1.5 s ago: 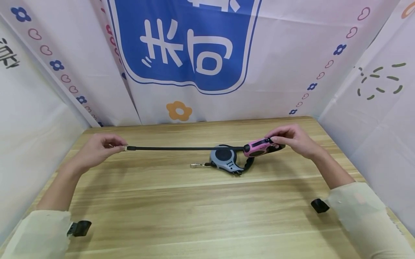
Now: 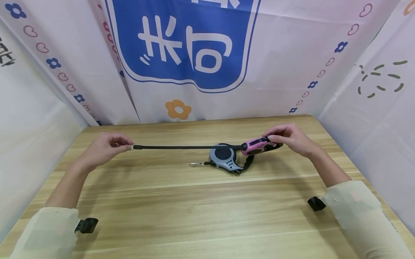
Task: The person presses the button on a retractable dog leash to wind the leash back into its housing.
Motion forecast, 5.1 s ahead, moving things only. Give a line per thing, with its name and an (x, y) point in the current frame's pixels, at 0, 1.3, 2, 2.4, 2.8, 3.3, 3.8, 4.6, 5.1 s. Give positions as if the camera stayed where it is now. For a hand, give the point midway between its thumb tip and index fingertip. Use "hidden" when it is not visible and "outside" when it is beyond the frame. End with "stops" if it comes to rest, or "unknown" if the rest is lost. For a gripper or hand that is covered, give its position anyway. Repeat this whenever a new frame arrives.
left hand: (127, 146) (132, 146) (135, 145) (137, 148) (135, 146) (135, 145) (135, 146) stops

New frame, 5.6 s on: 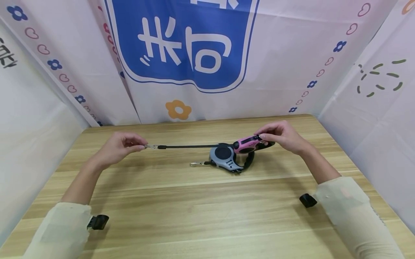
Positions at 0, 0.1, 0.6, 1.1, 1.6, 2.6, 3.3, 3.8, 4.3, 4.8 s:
pink retractable dog leash: (252, 144) (251, 144) (251, 143) (250, 143) (250, 144) (247, 143) (246, 143) (245, 143) stops
right hand: (253, 135) (253, 135) (252, 135) (252, 135) (251, 135) (249, 135) (248, 135) (246, 135) stops

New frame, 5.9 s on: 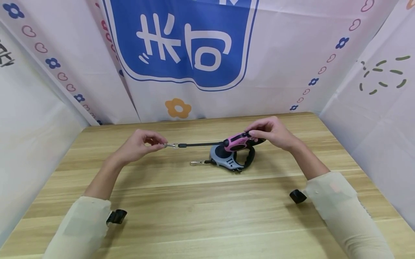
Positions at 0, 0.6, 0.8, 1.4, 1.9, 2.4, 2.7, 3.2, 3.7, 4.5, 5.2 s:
pink retractable dog leash: (242, 141) (241, 141) (240, 141) (238, 142) (236, 141) (235, 142) (235, 141) (233, 142) (231, 142) (230, 142) (227, 142)
left hand: (160, 145) (162, 145) (162, 145) (166, 146) (168, 145) (170, 146) (171, 145) (172, 146) (174, 146) stops
right hand: (243, 132) (242, 132) (241, 132) (239, 133) (238, 133) (237, 133) (236, 133) (234, 133) (233, 133) (230, 132) (227, 133)

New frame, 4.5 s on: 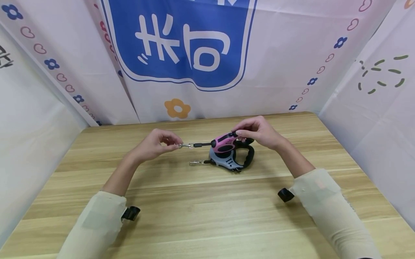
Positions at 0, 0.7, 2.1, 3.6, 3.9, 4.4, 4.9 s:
pink retractable dog leash: (229, 142) (226, 142) (223, 142) (214, 142) (210, 143) (199, 146) (190, 146)
left hand: (175, 146) (176, 147) (179, 146) (181, 154) (178, 154) (164, 152) (152, 153)
right hand: (230, 132) (227, 133) (224, 130) (215, 130) (210, 132) (196, 136) (186, 137)

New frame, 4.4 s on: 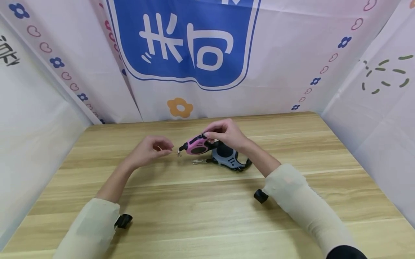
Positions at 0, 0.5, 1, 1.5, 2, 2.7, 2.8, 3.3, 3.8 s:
pink retractable dog leash: (202, 145) (193, 145) (182, 147) (177, 148) (172, 149) (171, 153) stops
left hand: (167, 150) (155, 152) (150, 154) (145, 155) (144, 155) (140, 155) (140, 155) (142, 155) (146, 157)
right hand: (199, 134) (188, 136) (177, 138) (172, 139) (173, 147) (170, 157) (170, 158) (171, 157) (204, 148)

